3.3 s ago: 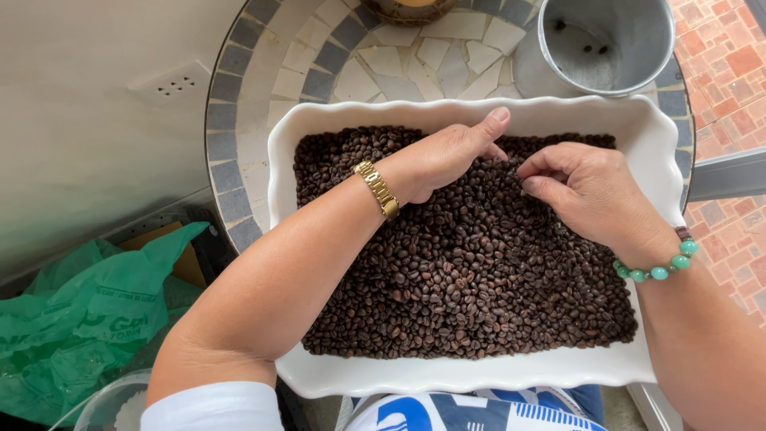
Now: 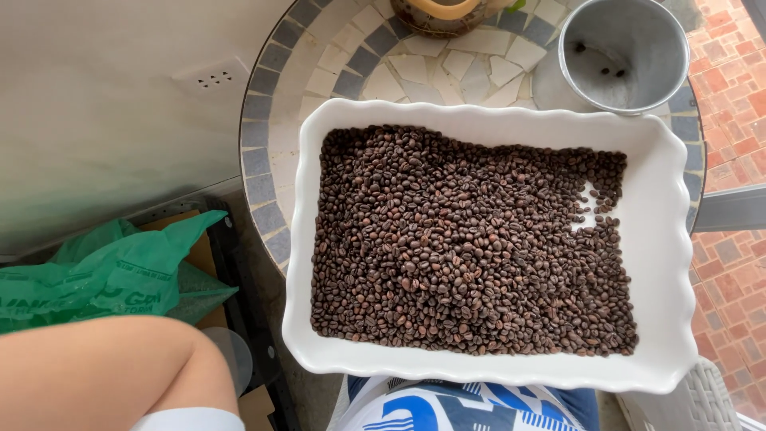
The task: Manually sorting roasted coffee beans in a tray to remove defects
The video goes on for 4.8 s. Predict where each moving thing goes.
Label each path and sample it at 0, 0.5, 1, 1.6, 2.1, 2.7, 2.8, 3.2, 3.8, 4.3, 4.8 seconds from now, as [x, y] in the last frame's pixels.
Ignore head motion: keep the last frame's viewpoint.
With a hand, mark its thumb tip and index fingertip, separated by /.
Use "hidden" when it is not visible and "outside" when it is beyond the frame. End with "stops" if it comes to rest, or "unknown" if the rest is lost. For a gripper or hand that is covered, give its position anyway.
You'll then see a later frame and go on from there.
left hand: [488, 119]/[503, 154] [588, 109]/[592, 99] [480, 147]/[490, 160] [485, 151]/[490, 157] [482, 152]/[483, 165] [471, 142]/[476, 152] [469, 143]/[476, 150] [466, 146]/[474, 150] [472, 146]/[483, 152] [453, 155]/[469, 161] [468, 166]/[482, 172]

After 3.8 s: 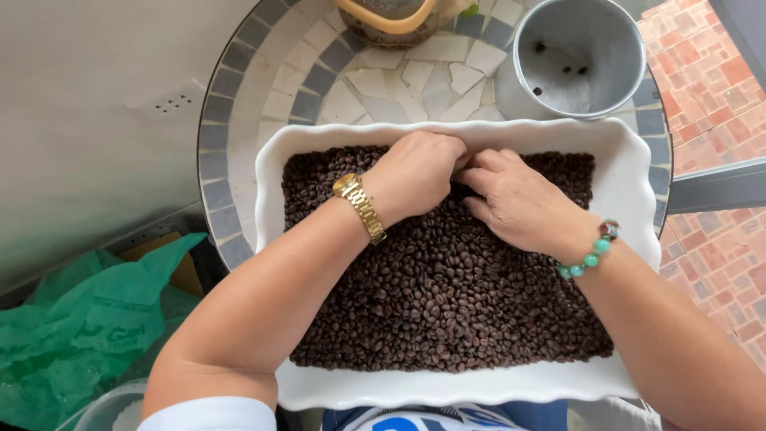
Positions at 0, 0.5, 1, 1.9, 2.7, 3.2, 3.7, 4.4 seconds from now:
handful of roasted coffee beans: hidden hidden hidden hidden hidden [515, 256] [412, 228] hidden
left hand: [441, 161]/[453, 166] [424, 170]/[441, 176] [438, 185]/[453, 188] [451, 164]/[451, 176] [450, 173]/[433, 199] [403, 146]/[400, 180] [394, 135]/[414, 164] [392, 136]/[413, 165]
right hand: [465, 200]/[466, 184] [519, 232]/[498, 217] [549, 185]/[537, 171] [532, 193]/[519, 177] [531, 251]/[534, 197] [505, 289]/[506, 245] [445, 259]/[421, 195] [544, 193]/[542, 152]

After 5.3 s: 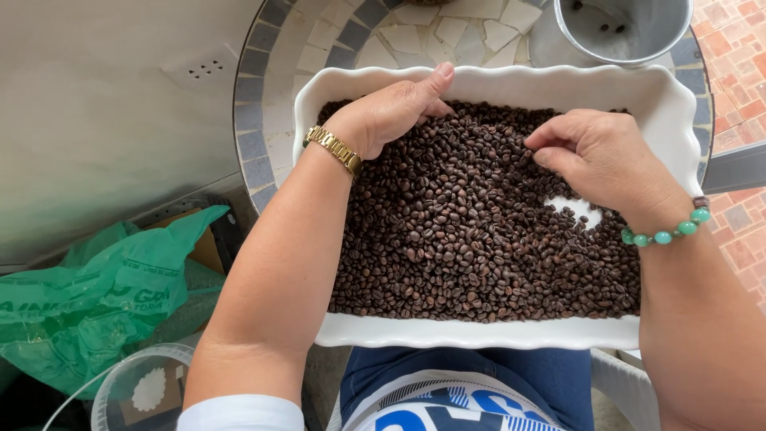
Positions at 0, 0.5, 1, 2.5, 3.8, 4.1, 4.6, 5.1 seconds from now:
left hand: [447, 62]/[453, 114] [446, 66]/[448, 104] [456, 68]/[457, 98] [456, 64]/[453, 97] [459, 69]/[457, 101] [464, 68]/[458, 103] stops
right hand: [542, 151]/[533, 144] [543, 171]/[538, 140] [524, 155]/[519, 141] [585, 140]/[579, 118] [492, 140]/[484, 127] [495, 139]/[490, 138] [613, 165]/[601, 116] [600, 182]/[582, 139]

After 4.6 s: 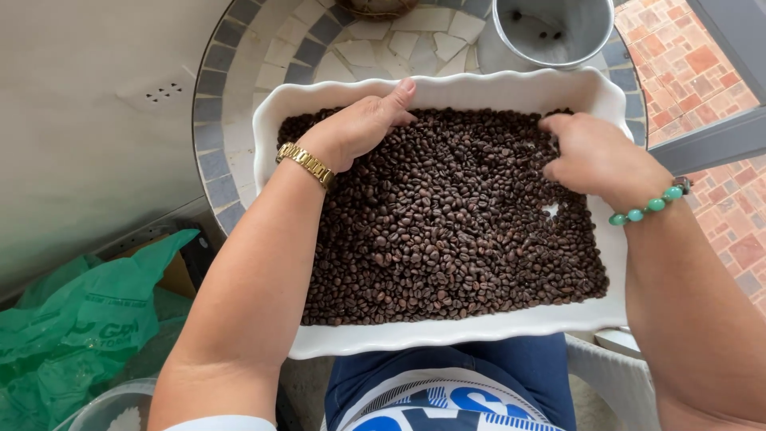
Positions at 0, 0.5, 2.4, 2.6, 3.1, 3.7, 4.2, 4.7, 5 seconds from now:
left hand: [411, 79]/[413, 117] [414, 79]/[415, 118] [421, 70]/[420, 103] [421, 85]/[418, 121] [418, 83]/[417, 121] [410, 82]/[413, 112] [412, 83]/[414, 113] [412, 84]/[415, 114] [412, 85]/[417, 119]
right hand: [565, 162]/[549, 118] [554, 179]/[534, 140] unknown

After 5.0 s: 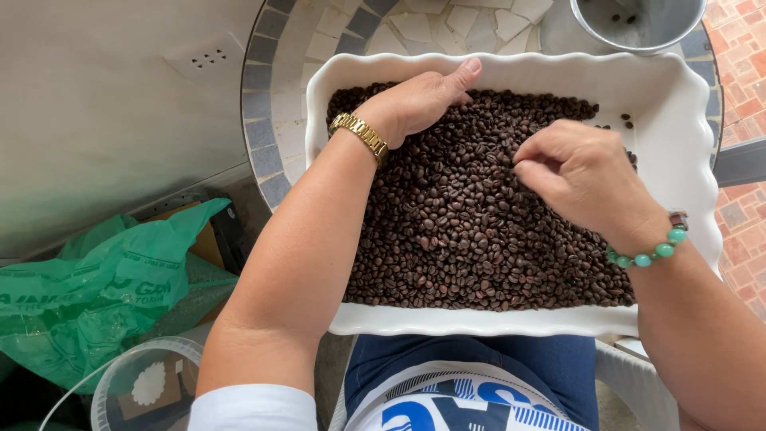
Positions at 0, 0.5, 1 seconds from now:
right hand: [522, 163]/[515, 166] [636, 4]/[628, 14] [631, 12]/[653, 23]

